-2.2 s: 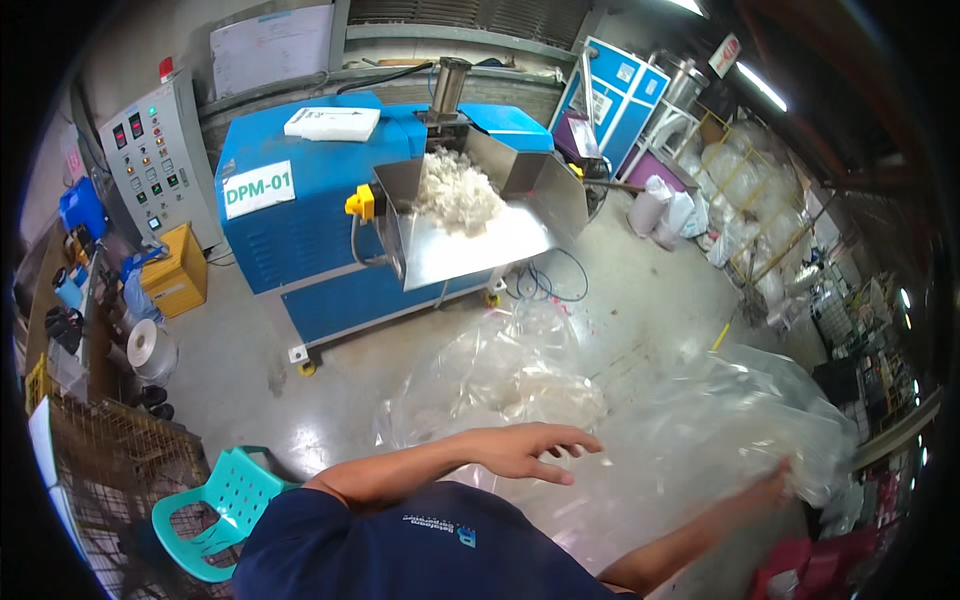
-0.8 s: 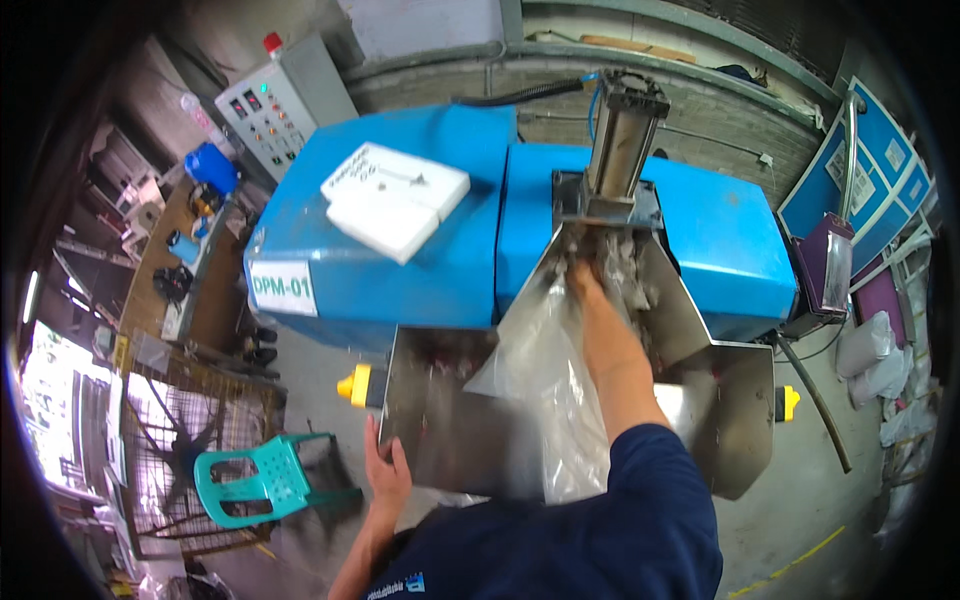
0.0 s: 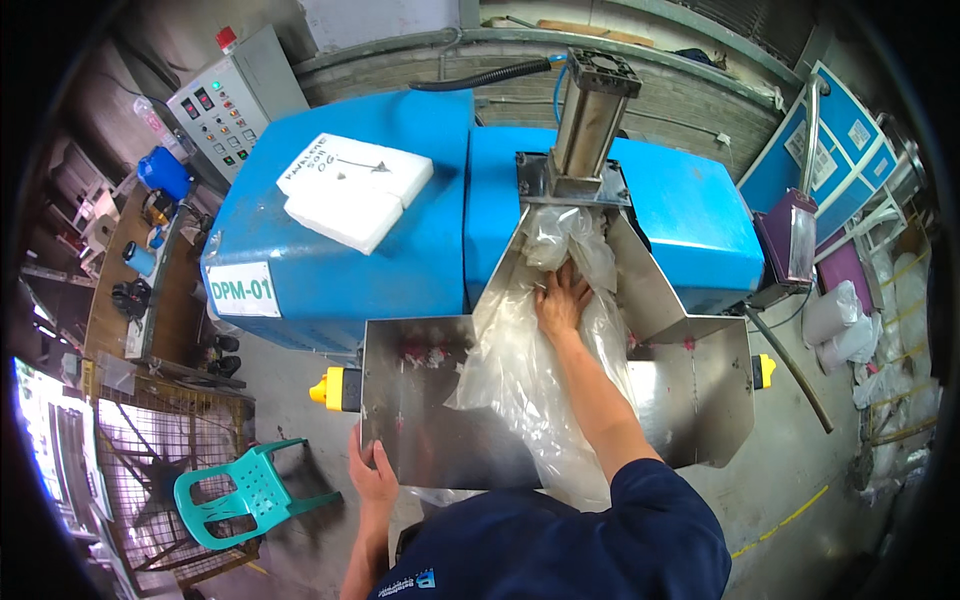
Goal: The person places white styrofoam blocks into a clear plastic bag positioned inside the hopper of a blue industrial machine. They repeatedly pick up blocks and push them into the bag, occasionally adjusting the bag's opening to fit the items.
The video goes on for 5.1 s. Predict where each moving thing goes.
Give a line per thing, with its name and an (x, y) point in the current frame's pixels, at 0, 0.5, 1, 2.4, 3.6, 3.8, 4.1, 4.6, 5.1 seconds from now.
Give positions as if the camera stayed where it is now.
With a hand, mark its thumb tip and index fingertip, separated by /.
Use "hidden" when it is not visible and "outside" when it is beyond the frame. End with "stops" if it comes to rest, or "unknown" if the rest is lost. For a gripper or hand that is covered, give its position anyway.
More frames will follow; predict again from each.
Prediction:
clear plastic bag: (533, 357) (547, 346) (565, 333) (573, 317) (567, 341) (576, 341) (574, 351) (577, 350) (585, 354)
left hand: (375, 446)/(354, 424) (555, 461)/(544, 396) (563, 380)/(558, 329) (566, 357)/(553, 325) (528, 366)/(478, 344) (539, 377)/(495, 348) (547, 377)/(505, 352) (552, 375)/(509, 348) unknown
right hand: (538, 293)/(549, 270) (560, 261)/(565, 254) (558, 430)/(587, 394) (582, 329)/(592, 317) (578, 391)/(591, 361) (583, 391)/(596, 361) (590, 384)/(603, 357) (595, 376)/(607, 352) (593, 375)/(606, 352)

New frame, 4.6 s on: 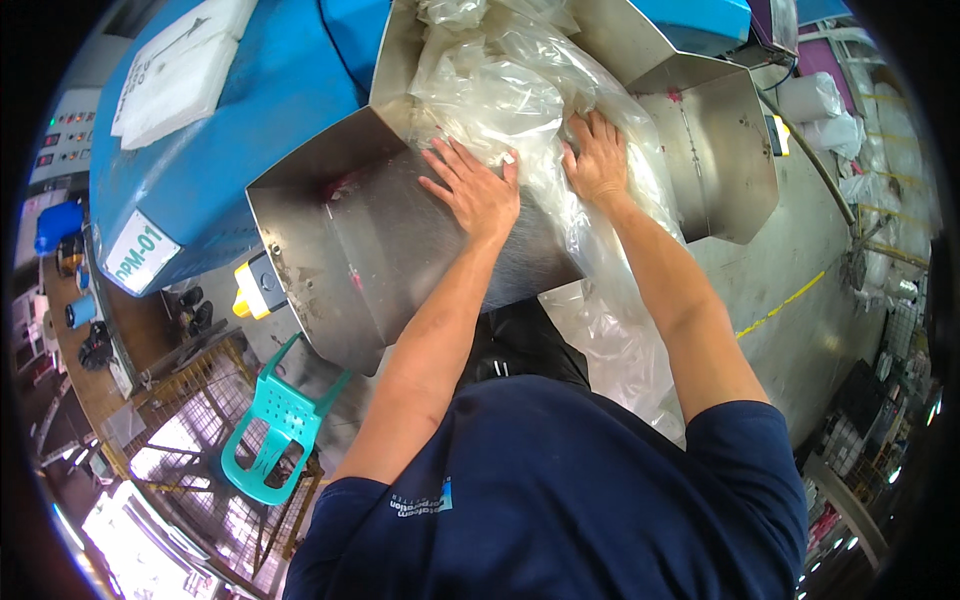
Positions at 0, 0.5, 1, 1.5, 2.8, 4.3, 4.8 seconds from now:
clear plastic bag: (533, 120) (545, 122) (530, 115) (520, 102) (541, 135) (522, 155) (591, 174)
white foam block: (180, 66) (180, 66) (180, 66) (180, 66) (639, 79) (601, 89) (541, 73)
right hand: (565, 145)/(572, 114) (562, 145)/(570, 115) (561, 142)/(569, 111) (566, 143)/(571, 107) (692, 131)/(688, 124) (660, 131)/(638, 111) (663, 70)/(606, 74)

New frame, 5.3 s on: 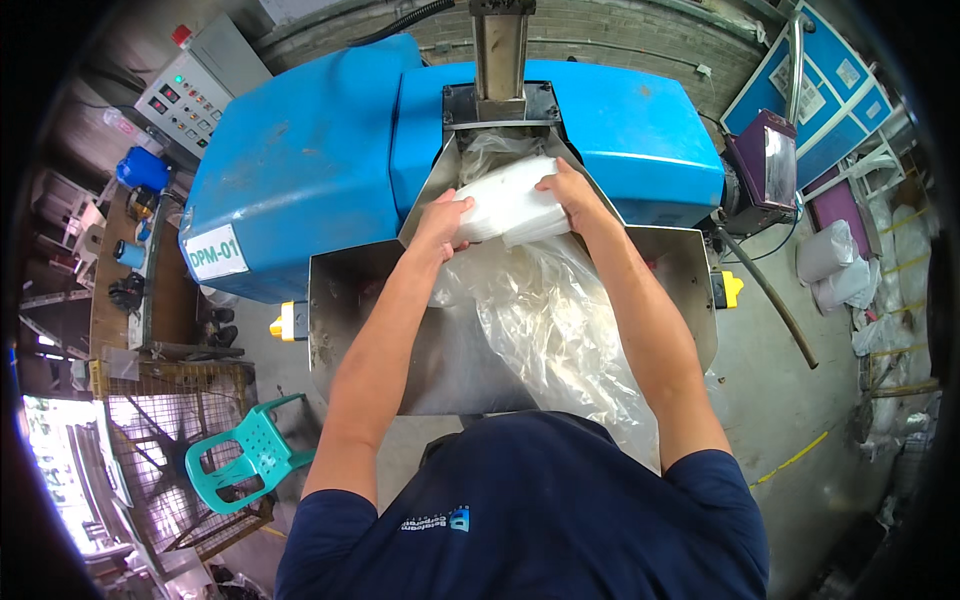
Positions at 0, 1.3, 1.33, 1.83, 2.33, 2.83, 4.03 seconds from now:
white foam block: (510, 202) (516, 241) (519, 239) (515, 200) (511, 212) (503, 215) (502, 212)
left hand: (469, 197)/(451, 191) (487, 233)/(467, 201) (489, 232)/(471, 200) (481, 208)/(475, 190) (484, 217)/(477, 203) (480, 222)/(470, 206) (503, 225)/(468, 207)
right hand: (535, 183)/(556, 163) (554, 245)/(582, 208) (559, 244)/(588, 206) (544, 203)/(564, 153) (539, 208)/(560, 165) (536, 222)/(563, 182) (536, 212)/(557, 178)

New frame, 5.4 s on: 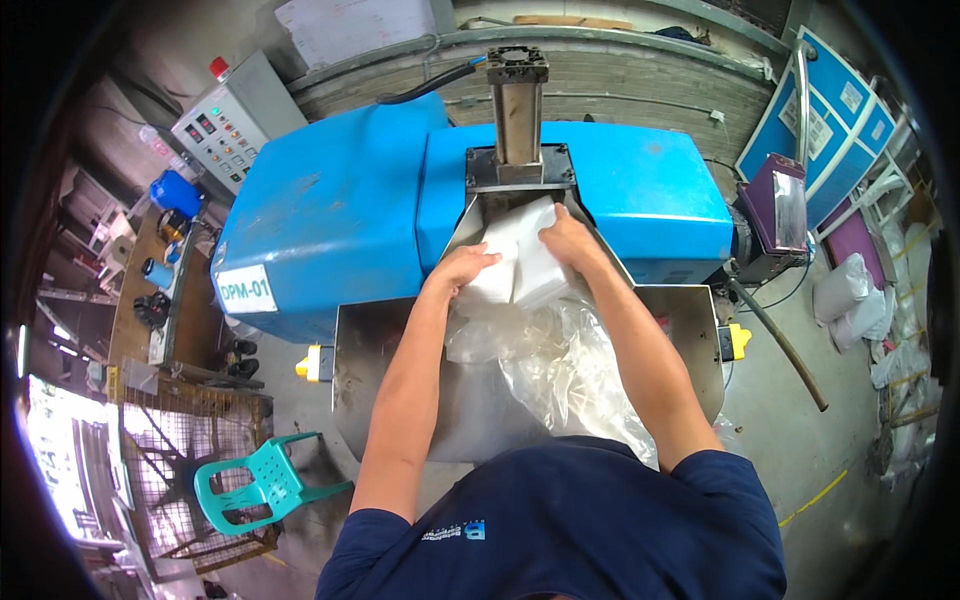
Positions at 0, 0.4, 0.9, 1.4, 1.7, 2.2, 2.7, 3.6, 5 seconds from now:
clear plastic bag: (558, 352) (558, 352) (558, 352) (558, 352) (558, 352) (558, 352) (558, 352) (576, 369) (592, 373)
white foam block: (516, 256) (515, 301) (519, 273) (521, 255) (527, 313) (536, 309) (514, 284) (466, 398) (518, 326)
left hand: (504, 259)/(482, 248) (491, 307)/(483, 291) (498, 282)/(487, 265) (503, 264)/(495, 248) (490, 321)/(484, 293) (509, 320)/(491, 287) (489, 293)/(475, 269) (421, 429)/(414, 379) (508, 381)/(519, 336)
right hand: (547, 235)/(562, 203) (550, 284)/(559, 258) (542, 256)/(557, 232) (539, 233)/(540, 226) (571, 296)/(578, 272) (569, 308)/(577, 295) (543, 287)/(547, 282) (617, 419)/(629, 403) (620, 428)/(629, 403)

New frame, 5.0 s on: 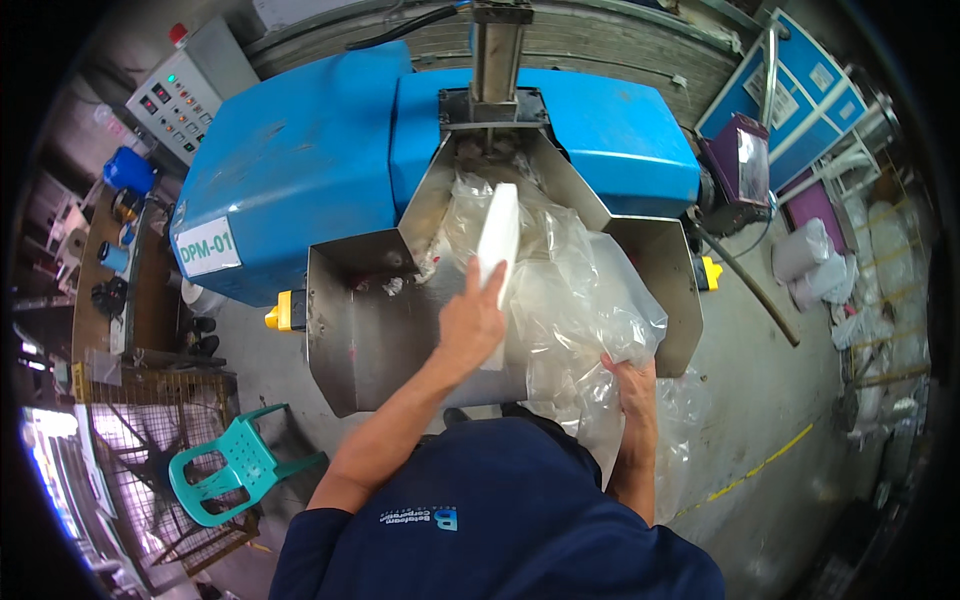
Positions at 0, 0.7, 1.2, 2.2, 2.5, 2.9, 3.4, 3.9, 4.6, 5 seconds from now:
clear plastic bag: (573, 300) (550, 259) (576, 277) (570, 253) (567, 252) (575, 259) (575, 264) (576, 258) (524, 261) (526, 270)
white foam block: (497, 255) (498, 190) (466, 228) (493, 191) (494, 178) (441, 215) (485, 204) (495, 191) (391, 327) (361, 344)
left hand: (488, 311)/(498, 265) (507, 255)/(503, 207) (451, 275)/(465, 232) (504, 227)/(520, 211) (519, 211)/(526, 205) (440, 246)/(449, 198) (487, 205)/(504, 172) (524, 192)/(531, 168) (360, 380)/(358, 328) (347, 394)/(354, 352)
right hand: (604, 355)/(611, 331) (569, 268)/(572, 238) (605, 302)/(613, 271) (587, 306)/(592, 282) (589, 285)/(593, 266) (602, 313)/(609, 290) (602, 311)/(609, 285) (599, 310)/(598, 296) (517, 303)/(517, 300) (516, 295)/(522, 291)

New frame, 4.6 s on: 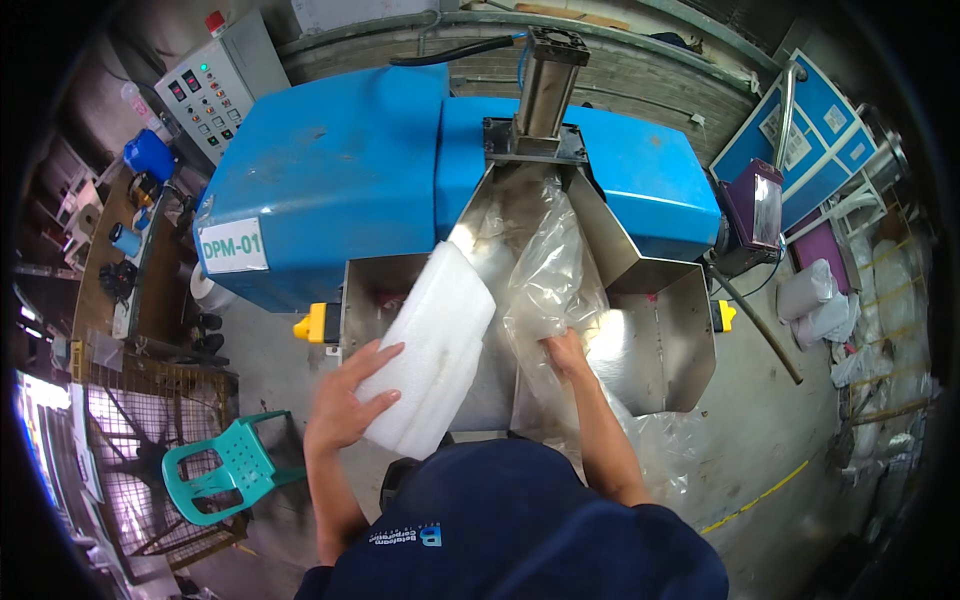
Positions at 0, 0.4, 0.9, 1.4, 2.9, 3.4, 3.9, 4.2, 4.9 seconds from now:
clear plastic bag: (552, 292) (556, 299) (563, 296) (559, 287) (564, 299) (552, 294) (536, 296) (530, 298) (536, 293)
white foam block: (430, 348) (395, 362) (387, 365) (395, 365) stops
left hand: (394, 397)/(397, 346) (375, 409)/(386, 369) (367, 408)/(374, 366) (369, 404)/(373, 359) (370, 394)/(372, 352) stops
right hand: (540, 332)/(539, 329) (538, 324)/(542, 320) (549, 308)/(558, 311) (556, 272)/(563, 274) (575, 311)/(585, 306) (571, 292)/(592, 289) (561, 320)/(565, 283) (559, 329)/(549, 296) (534, 348)/(544, 310)

